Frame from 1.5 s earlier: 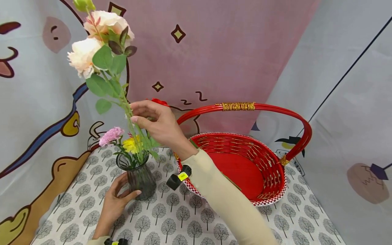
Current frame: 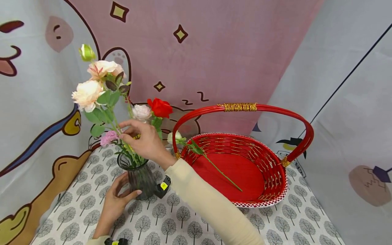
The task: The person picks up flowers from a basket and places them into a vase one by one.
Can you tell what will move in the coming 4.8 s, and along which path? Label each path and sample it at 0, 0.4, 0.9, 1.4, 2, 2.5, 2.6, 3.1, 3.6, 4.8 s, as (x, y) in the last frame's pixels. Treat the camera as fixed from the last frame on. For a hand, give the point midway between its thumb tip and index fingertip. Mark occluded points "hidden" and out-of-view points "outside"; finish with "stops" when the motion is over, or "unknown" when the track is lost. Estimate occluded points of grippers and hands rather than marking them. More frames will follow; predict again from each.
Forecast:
peach peony sprig with bud: (103, 99) (102, 111) (104, 122) (118, 132) (116, 134) stops
right hand: (122, 132) (122, 139) (125, 144) (136, 156) (135, 157) (140, 158) (143, 158) (159, 161) (181, 158) (217, 159)

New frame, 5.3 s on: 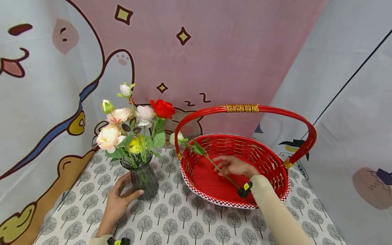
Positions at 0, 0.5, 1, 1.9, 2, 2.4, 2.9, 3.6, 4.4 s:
cream white rose: (200, 150) (201, 150) (205, 146) (212, 148) (212, 148) (213, 149) (207, 145) (192, 127) (181, 108)
right hand: (221, 168) (223, 167) (226, 164) (235, 169) (236, 169) (236, 170) (232, 171) (213, 163) (193, 147)

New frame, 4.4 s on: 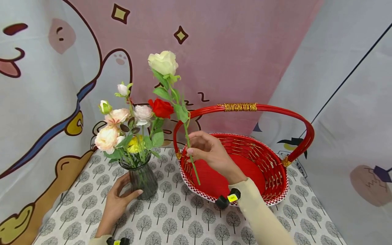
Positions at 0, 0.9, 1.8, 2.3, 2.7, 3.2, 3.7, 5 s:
cream white rose: (179, 108) (170, 85) (154, 78) (149, 88) (145, 98) (148, 110) (149, 119) (147, 137)
right hand: (191, 146) (169, 123) (151, 115) (145, 124) (144, 131) (144, 138) (143, 146) (148, 158)

